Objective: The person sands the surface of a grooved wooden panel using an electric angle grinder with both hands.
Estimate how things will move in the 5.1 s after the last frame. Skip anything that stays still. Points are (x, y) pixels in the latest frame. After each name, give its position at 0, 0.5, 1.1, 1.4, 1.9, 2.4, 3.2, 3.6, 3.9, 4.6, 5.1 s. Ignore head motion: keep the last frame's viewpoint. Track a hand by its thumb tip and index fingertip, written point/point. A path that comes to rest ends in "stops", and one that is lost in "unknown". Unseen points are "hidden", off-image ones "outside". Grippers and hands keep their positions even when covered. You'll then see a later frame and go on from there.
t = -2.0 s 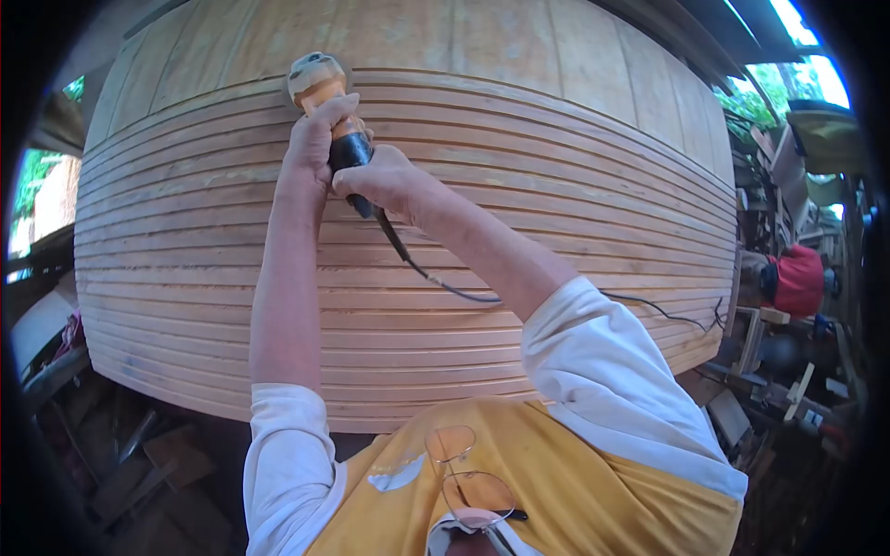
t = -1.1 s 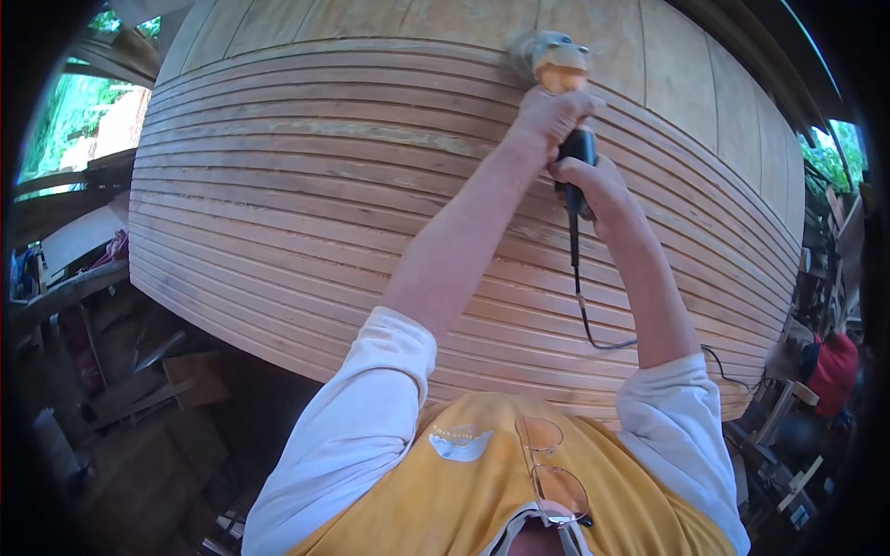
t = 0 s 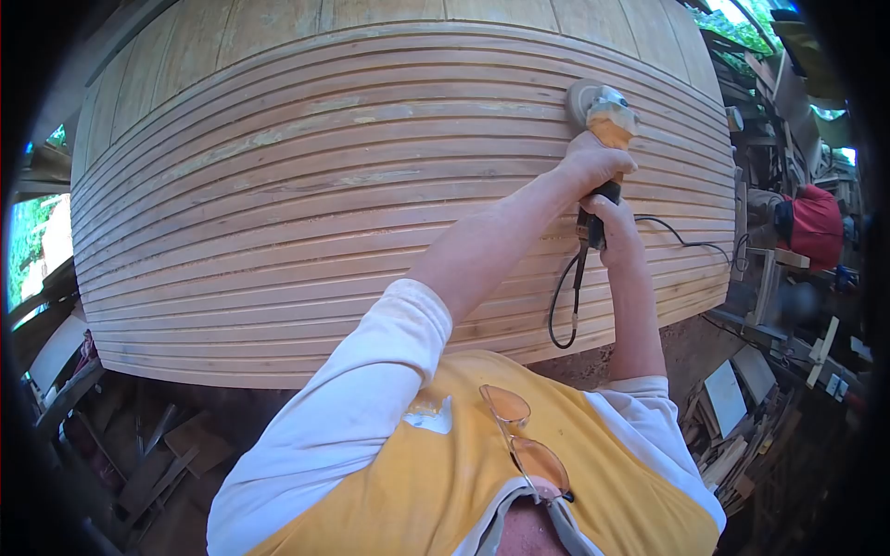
orange and black angle grinder: (604, 150) (271, 160) (385, 160) (604, 176) (468, 153) (694, 274) (734, 278) (745, 282) (587, 207) (493, 270) (487, 301)
black power cord: (567, 334) (400, 301) (479, 343) (527, 315) (541, 244) (612, 239) (729, 256) (632, 182) (618, 137) (534, 171) (614, 331)
left hand: (633, 165)/(621, 156) (287, 140)/(286, 137) (414, 146)/(405, 144) (624, 186)/(614, 178) (467, 131)/(483, 124) (708, 279)/(702, 248) (737, 291)/(735, 265) (754, 322)/(748, 237) (616, 243)/(586, 126) (503, 271)/(489, 214) (496, 311)/(478, 246)
right hand: (588, 200)/(584, 196) (286, 220)/(299, 213) (384, 228)/(389, 218) (575, 223)/(569, 220) (688, 257)/(693, 272) (709, 260)/(715, 270) (722, 260)/(699, 260) (735, 257)/(725, 255) (763, 251)/(762, 252) (742, 262)/(744, 278) (564, 256)/(562, 238)

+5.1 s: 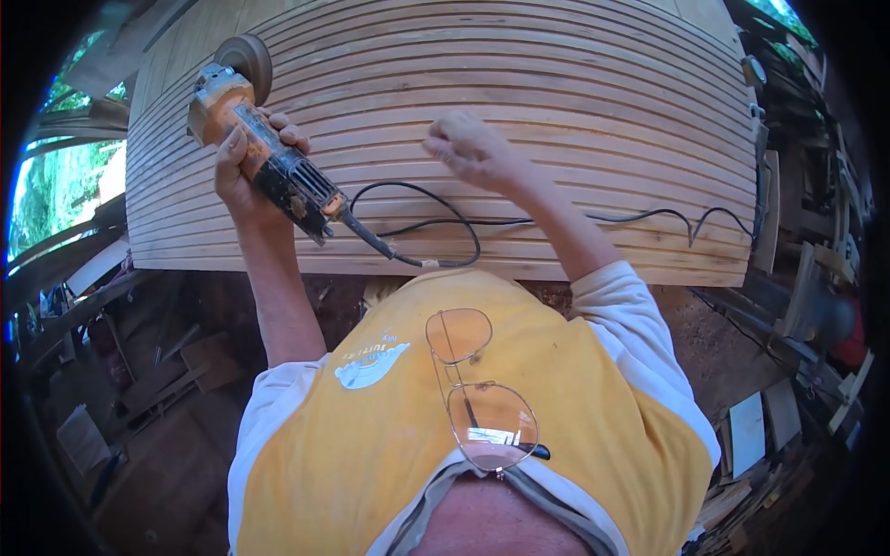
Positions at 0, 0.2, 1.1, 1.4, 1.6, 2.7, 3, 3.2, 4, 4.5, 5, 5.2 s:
orange and black angle grinder: (256, 142) (246, 148) (338, 80) (524, 73) (432, 51) (567, 79) (383, 60) (262, 92) (526, 99) (327, 116) (219, 170) (256, 164)
black power cord: (466, 222) (451, 236) (394, 221) (471, 243) (450, 236) (544, 255) (482, 179) (394, 152) (514, 268) (445, 223) (374, 224) (426, 233)
left hand: (236, 138)/(263, 111) (228, 137)/(250, 119) (352, 69)/(357, 69) (549, 78)/(541, 72) (458, 48)/(454, 47) (596, 92)/(591, 85) (404, 51)/(401, 49) (267, 74)/(271, 76) (557, 107)/(552, 104) (342, 105)/(344, 103) (221, 155)/(228, 154) (258, 149)/(266, 147)
right hand: (431, 147)/(438, 134) (457, 242)/(462, 212) (328, 138)/(340, 130) (491, 123)/(498, 123) (419, 110)/(429, 108) (541, 129)/(545, 131) (378, 118)/(389, 114) (271, 134)/(284, 130) (499, 154)/(507, 153) (324, 173)/(335, 168) (231, 211)/(244, 204) (287, 205)/(313, 182)

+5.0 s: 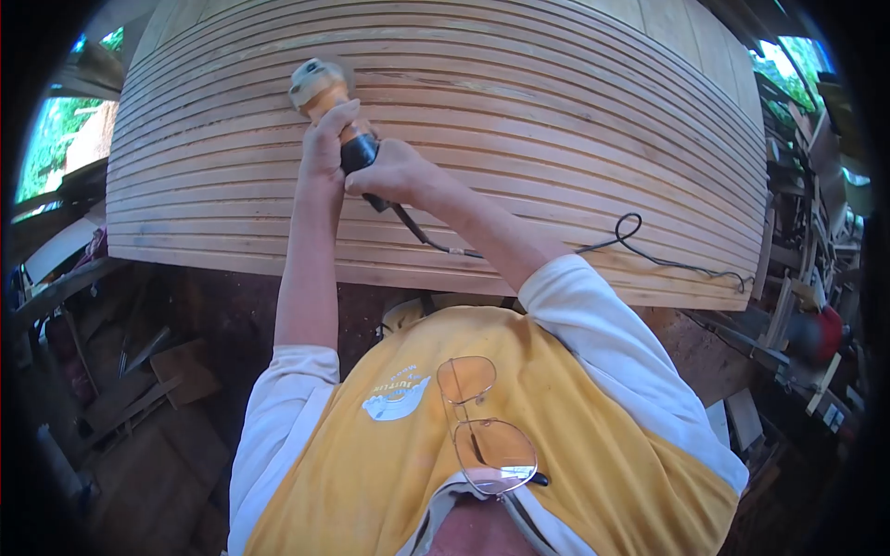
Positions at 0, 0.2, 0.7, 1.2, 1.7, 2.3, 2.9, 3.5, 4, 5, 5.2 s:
orange and black angle grinder: (339, 122) (419, 132) (444, 98) (545, 138) (515, 145) (566, 163) (511, 108) (288, 156) (650, 197) (453, 185) (645, 241)
black power cord: (598, 246) (617, 259) (593, 273) (533, 340) (558, 312) (573, 285) (516, 254) (370, 271) (601, 308) (465, 311) (589, 340)
left hand: (358, 103)/(354, 106) (431, 114)/(425, 115) (445, 77)/(454, 73) (559, 116)/(553, 108) (524, 126)/(524, 127) (590, 163)/(581, 156) (543, 113)/(532, 108) (296, 137)/(297, 140) (671, 217)/(662, 210) (475, 182)/(469, 177) (667, 259)/(658, 249)
right hand: (353, 187)/(362, 183) (467, 199)/(484, 178) (700, 310)/(702, 312) (603, 412)/(602, 417) (656, 316)/(659, 308) (556, 232)/(556, 214) (499, 183)/(500, 174) (305, 226)/(318, 218) (626, 247)/(624, 241) (438, 253)/(437, 231) (615, 282)/(612, 272)

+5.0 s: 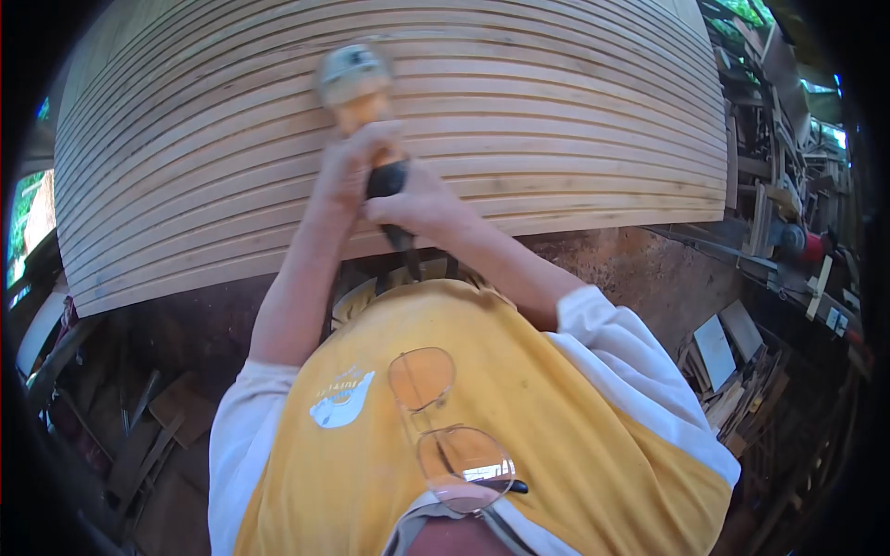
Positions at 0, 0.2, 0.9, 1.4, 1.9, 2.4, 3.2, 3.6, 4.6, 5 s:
orange and black angle grinder: (370, 136) (600, 155) (289, 174) (251, 179) (588, 158) (193, 216) (330, 165) (353, 159) (642, 148) (389, 152)
black power cord: (413, 267) (561, 272) (369, 297) (343, 289) (543, 280) (291, 299) (392, 296) (398, 292) (589, 250) (409, 297)
left hand: (392, 127)/(387, 124) (628, 170)/(616, 162) (309, 156)/(302, 154) (263, 159)/(263, 158) (610, 174)/(598, 165) (199, 200)/(198, 194) (353, 157)/(351, 153) (383, 167)/(376, 158) (665, 163)/(653, 157) (422, 152)/(417, 140)
right hand: (369, 211)/(365, 189) (576, 205)/(571, 195) (303, 237)/(311, 223) (268, 248)/(279, 230) (565, 206)/(561, 197) (219, 270)/(228, 252) (343, 237)/(349, 226) (363, 242)/(364, 222) (628, 177)/(622, 174) (386, 223)/(390, 213)

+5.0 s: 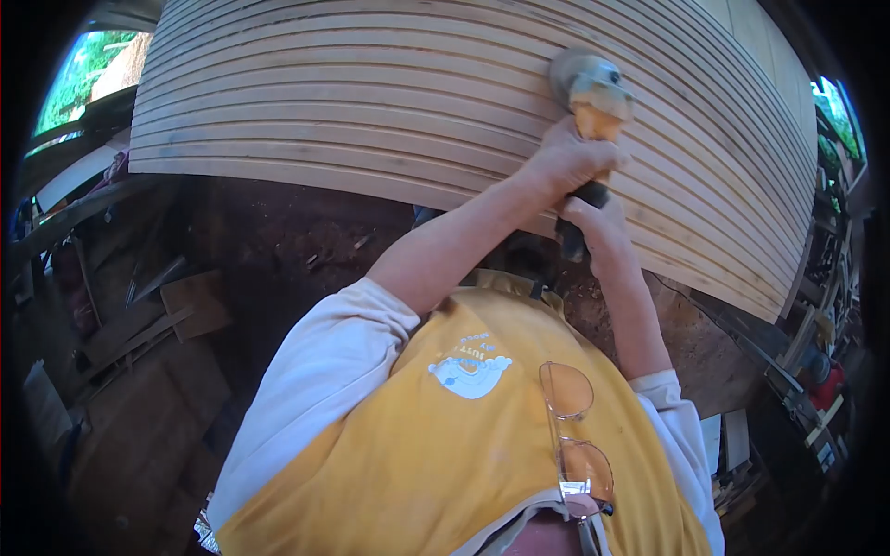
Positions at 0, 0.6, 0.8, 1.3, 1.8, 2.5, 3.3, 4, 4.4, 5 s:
orange and black angle grinder: (591, 142) (379, 116) (610, 178) (690, 244) (303, 118) (688, 256) (305, 144) (680, 262) (678, 276) (293, 178)
black power cord: (553, 281) (443, 261) (587, 306) (600, 329) (377, 247) (630, 358) (371, 274) (618, 360) (597, 362) (382, 292)
left hand: (625, 157)/(617, 144) (401, 110)/(398, 110) (633, 196)/(625, 185) (694, 271)/(689, 255) (317, 108)/(322, 107) (706, 285)/(698, 271) (323, 141)/(325, 136) (696, 283)/(690, 272) (687, 301)/(681, 283) (307, 166)/(315, 166)
right hand: (563, 204)/(560, 196) (384, 201)/(397, 176) (580, 251)/(583, 228) (649, 280)/(647, 268) (305, 187)/(332, 182) (653, 305)/(653, 294) (314, 218)/(333, 211) (649, 306)/(646, 291) (638, 314)/(637, 301) (306, 254)/(330, 238)

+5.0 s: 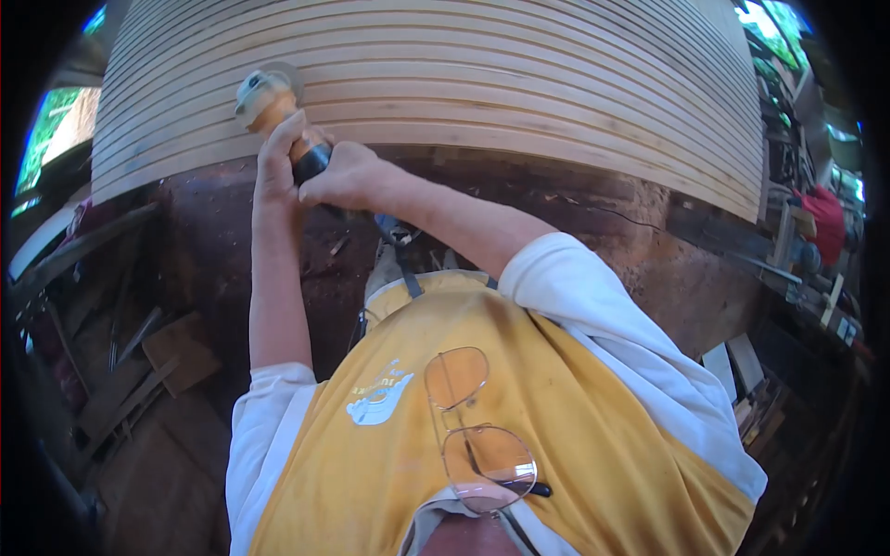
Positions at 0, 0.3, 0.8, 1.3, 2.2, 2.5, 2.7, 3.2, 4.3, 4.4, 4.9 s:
orange and black angle grinder: (286, 126) (592, 146) (635, 177) (288, 149) (642, 206) (382, 167) (254, 166) (597, 187) (223, 153) (238, 147) (296, 135)
black power cord: (394, 232) (481, 254) (593, 286) (380, 263) (602, 310) (463, 281) (341, 256) hidden (331, 236) (343, 238) (407, 250)
left hand: (299, 114)/(305, 118) (619, 163)/(607, 153) (655, 198)/(639, 180) (303, 142)/(305, 142) (659, 228)/(646, 203) (415, 172)/(403, 162) (265, 156)/(267, 153) (622, 214)/(612, 198) (234, 135)/(241, 136) (251, 130)/(256, 130) (317, 124)/(315, 123)
right hand: (308, 200)/(329, 187) (573, 210)/(571, 203) (609, 229)/(604, 217) (310, 223)/(322, 209) (619, 258)/(612, 247) (398, 250)/(392, 226) (276, 235)/(291, 218) (583, 259)/(578, 237) (253, 213)/(274, 206) (260, 209)/(281, 201) (324, 207)/(340, 196)

